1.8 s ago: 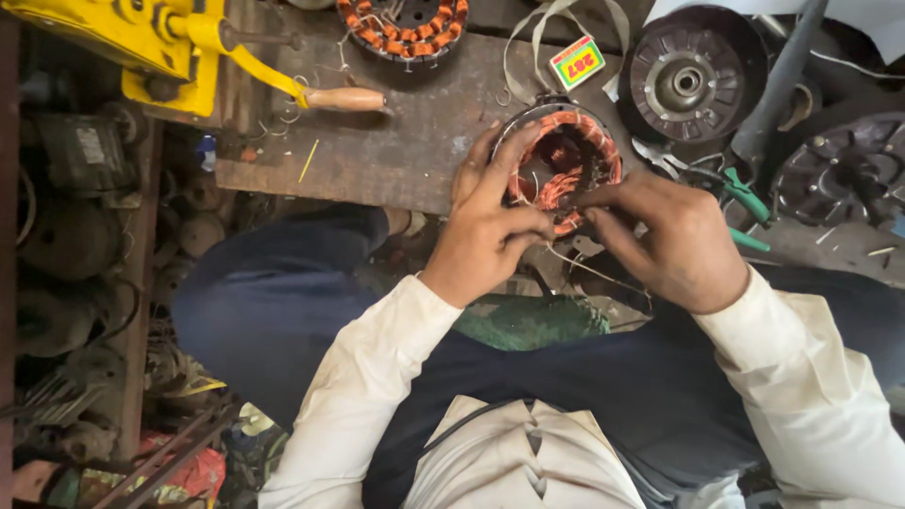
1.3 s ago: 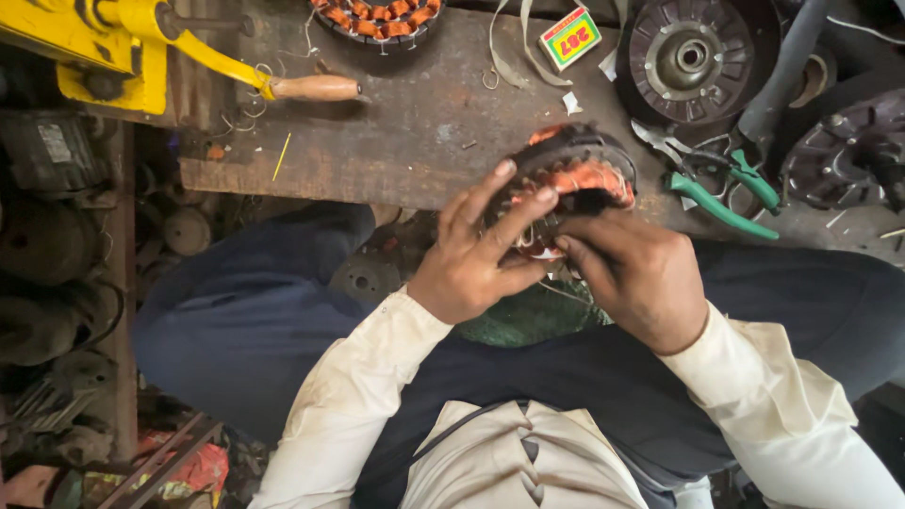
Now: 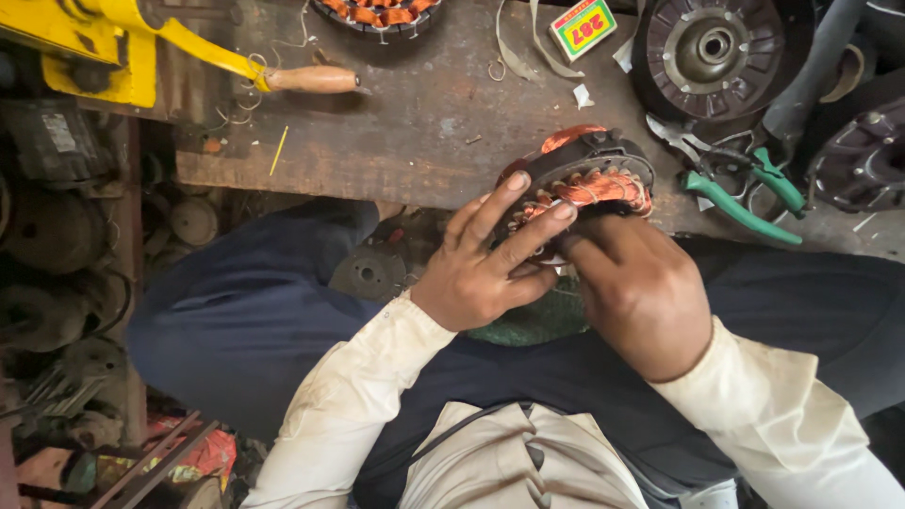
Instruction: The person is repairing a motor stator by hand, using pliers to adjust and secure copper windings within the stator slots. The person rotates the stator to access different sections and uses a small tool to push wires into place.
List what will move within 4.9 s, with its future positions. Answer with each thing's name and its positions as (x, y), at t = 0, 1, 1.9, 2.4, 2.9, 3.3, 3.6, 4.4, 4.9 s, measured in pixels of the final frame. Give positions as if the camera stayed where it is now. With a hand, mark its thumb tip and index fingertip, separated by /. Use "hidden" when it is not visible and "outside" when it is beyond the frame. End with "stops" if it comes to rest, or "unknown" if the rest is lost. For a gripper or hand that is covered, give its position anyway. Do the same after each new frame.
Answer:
copper-wound motor stator: (580, 191) (550, 164) (543, 167) (544, 165) (538, 155) stops
white binding string with wire needle: hidden (593, 212) (488, 323) (492, 265) (509, 253) (476, 308) (470, 319) (636, 213) (611, 230)
left hand: (544, 272)/(542, 273) (539, 233)/(531, 219) (531, 226)/(520, 206) (471, 298)/(493, 291) (484, 295)/(495, 308) (487, 328)/(465, 318) (391, 340)/(386, 336) (502, 173)/(497, 174) (533, 245)/(531, 227)
right hand: (583, 267)/(563, 241) (549, 291)/(528, 266) outside/(449, 493) (538, 275)/(557, 225) (547, 216)/(552, 202) (486, 326)/(462, 276) (498, 332)/(490, 311) (646, 233)/(647, 216) (700, 205)/(706, 191)

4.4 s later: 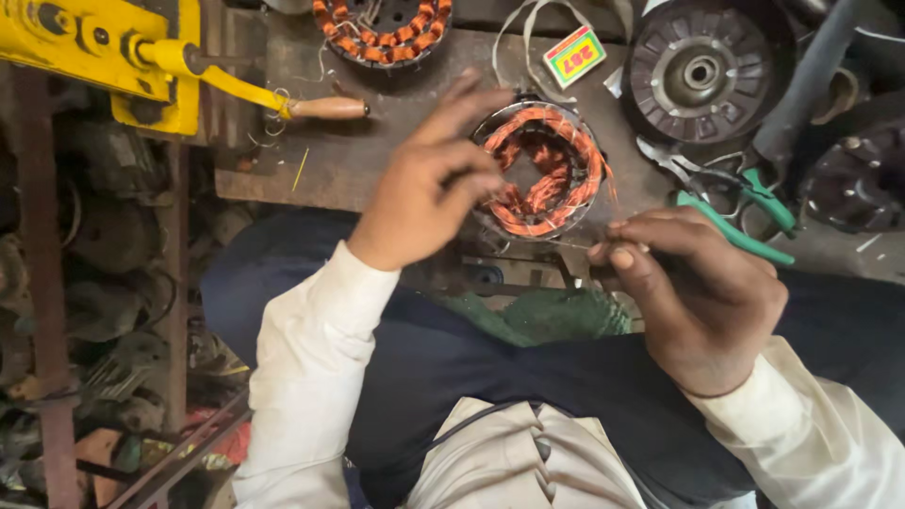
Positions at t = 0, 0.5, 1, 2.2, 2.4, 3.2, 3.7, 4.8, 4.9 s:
copper-wound motor stator: (539, 168) (532, 171) (539, 171) (534, 175) (546, 178) (553, 205) (552, 213) (535, 175) (536, 179)
white binding string with wire needle: (611, 226) (588, 241) (583, 238) (595, 256) (591, 248) hidden hidden hidden hidden
left hand: (495, 187)/(492, 187) (526, 254)/(523, 237) (505, 231)/(504, 222) (530, 268)/(528, 236) (512, 251)/(500, 238) (493, 262)/(494, 256) (493, 272)/(486, 261) (491, 238)/(487, 231) (490, 241)/(491, 232)
right hand: (620, 245)/(621, 229) (669, 220)/(677, 206) (685, 217)/(737, 201) (668, 244)/(685, 235) (639, 225)/(647, 213) (589, 279)/(566, 246) (589, 288)/(565, 254) (548, 243)/(525, 217) (549, 251)/(517, 214)

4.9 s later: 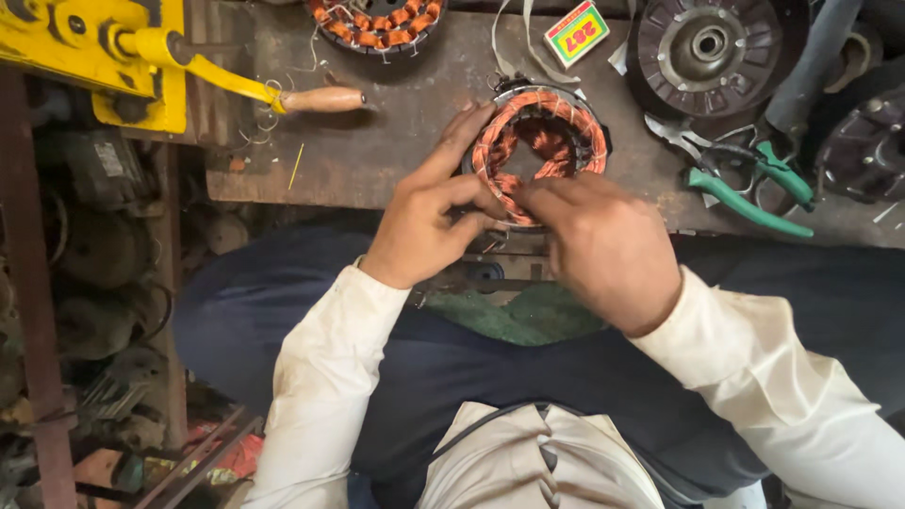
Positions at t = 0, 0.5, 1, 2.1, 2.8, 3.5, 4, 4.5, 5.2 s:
white binding string with wire needle: hidden (512, 204) (554, 207) (521, 210) (507, 197) (492, 249) (482, 223) (456, 244) (467, 231)
left hand: (494, 219)/(494, 209) (509, 208)/(501, 198) (512, 213)/(498, 196) (513, 208)/(497, 196) (513, 206)/(494, 195) (516, 199)/(502, 184) (482, 246)/(494, 247) (436, 264)/(479, 272) (401, 246)/(435, 257)
right hand: (555, 225)/(521, 188) (506, 270)/(496, 248) (507, 258)/(494, 229) (529, 272)/(496, 232) (495, 276)/(521, 268) (498, 329)/(466, 303) (469, 338)/(471, 295) (517, 222)/(525, 197) (496, 221)/(507, 195)

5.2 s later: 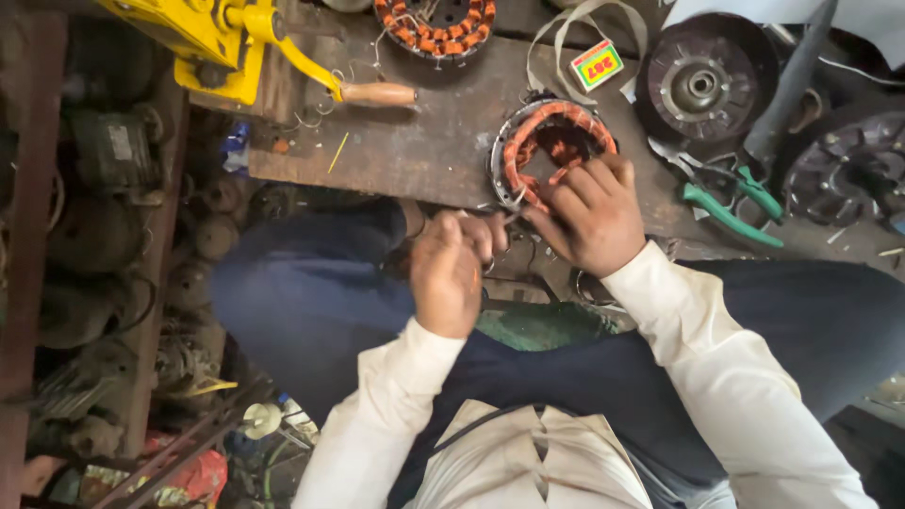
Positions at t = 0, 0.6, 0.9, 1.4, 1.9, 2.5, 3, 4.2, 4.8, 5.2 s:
copper-wound motor stator: (554, 160) (559, 145) (556, 151) (582, 147) (550, 141) (551, 140) (546, 132) (554, 135) (552, 140) (552, 147)
white binding string with wire needle: (509, 213) (485, 181) (493, 180) (612, 108) (527, 201) (511, 193) (524, 181) (520, 193) (516, 202) (526, 194)
left hand: (446, 223)/(475, 237) (475, 194)/(458, 144) (477, 179)/(473, 160) (596, 132)/(604, 108) (542, 209)/(524, 189) (517, 202)/(505, 197) (526, 199)/(520, 183) (522, 202)/(510, 195) (497, 219)/(498, 220) (490, 216)/(508, 232)
right hand: (526, 213)/(542, 188) (541, 167)/(544, 145) (559, 186)/(547, 173) (561, 235)/(541, 209) (556, 192)/(551, 177) (538, 205)/(522, 183) (537, 188)/(539, 178) (533, 189)/(534, 179) (545, 168)/(542, 147) (572, 166)/(543, 147)

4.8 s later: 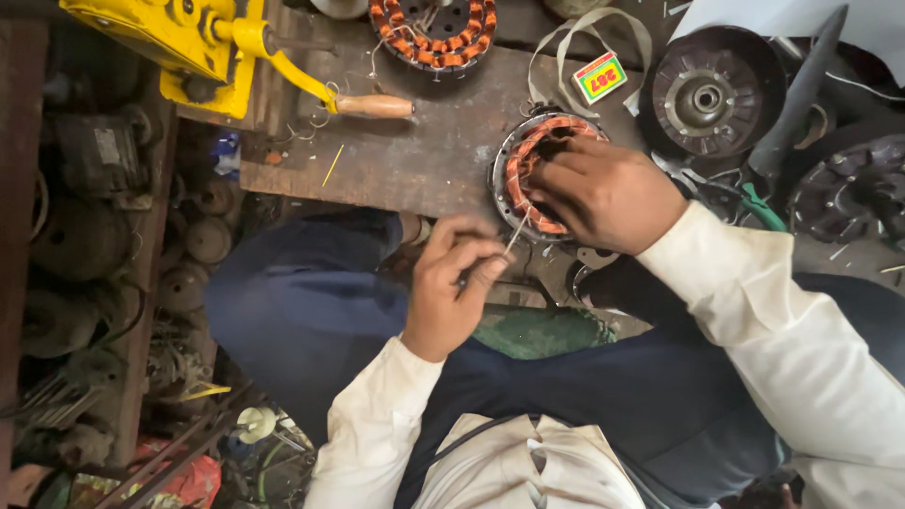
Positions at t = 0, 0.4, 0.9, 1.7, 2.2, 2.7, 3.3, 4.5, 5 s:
green-handled pliers: (724, 198) (724, 198) (724, 198) (724, 198) (724, 198) (724, 198) (724, 198) (691, 219) (547, 328)
white binding string with wire needle: (516, 235) (526, 225) (513, 242) (557, 263) (533, 271) (549, 218) (521, 235) (511, 224) (507, 229)
left hand: (497, 253)/(498, 254) (490, 247)/(508, 262) (510, 271)/(514, 272) (538, 213)/(523, 208) (529, 219)/(525, 201) (533, 231)/(530, 224) (493, 230)/(480, 243) (513, 231)/(508, 217) (504, 234)/(496, 229)
right hand: (545, 200)/(542, 179) (572, 197)/(543, 179) (556, 229)/(525, 195) (552, 261)/(549, 235) (548, 273)/(536, 232) (548, 225)/(559, 208) (551, 243)/(552, 235) (687, 241)/(717, 232) (546, 331)/(528, 327)

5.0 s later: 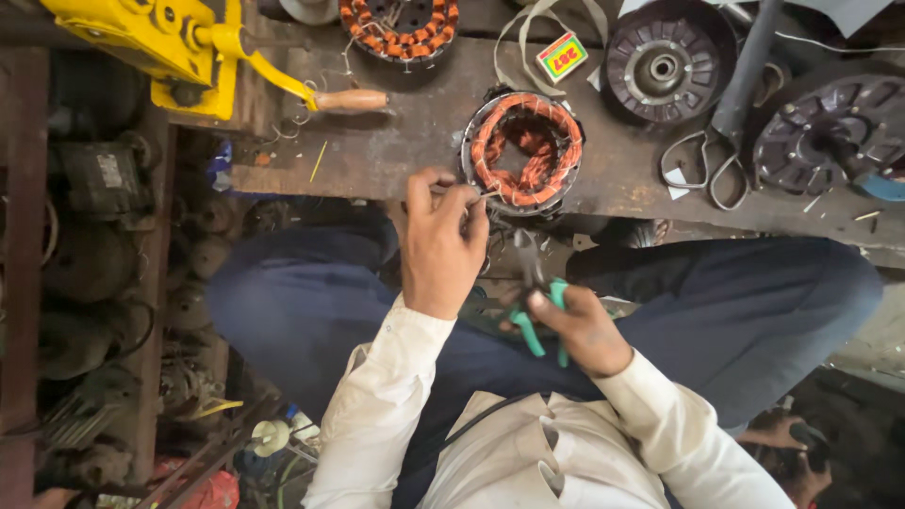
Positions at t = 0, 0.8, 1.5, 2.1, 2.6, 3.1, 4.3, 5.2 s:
copper-wound motor stator: (523, 151) (523, 151) (523, 151) (523, 151) (523, 151) (523, 151) (517, 149) (611, 154)
green-handled pliers: (537, 294) (514, 331) (504, 264) (501, 258) (676, 200) (647, 150) (661, 140) hidden
white binding string with wire needle: (484, 195) (479, 195) (462, 207) (449, 196) (495, 52) (565, 11) hidden hidden
left hand: (481, 201)/(472, 195) (475, 204)/(470, 198) (476, 209)/(475, 200) (449, 197)/(451, 194) (482, 83)/(477, 74) (594, 15)/(582, 5) (531, 219)/(530, 164) (583, 228)/(596, 203)
right hand: (536, 297)/(519, 296) (510, 354)/(490, 337) (503, 263)/(483, 275) (495, 269)/(482, 271) (653, 227)/(678, 217) (642, 198)/(663, 153) (711, 109)/(738, 69) (648, 179)/(689, 107)

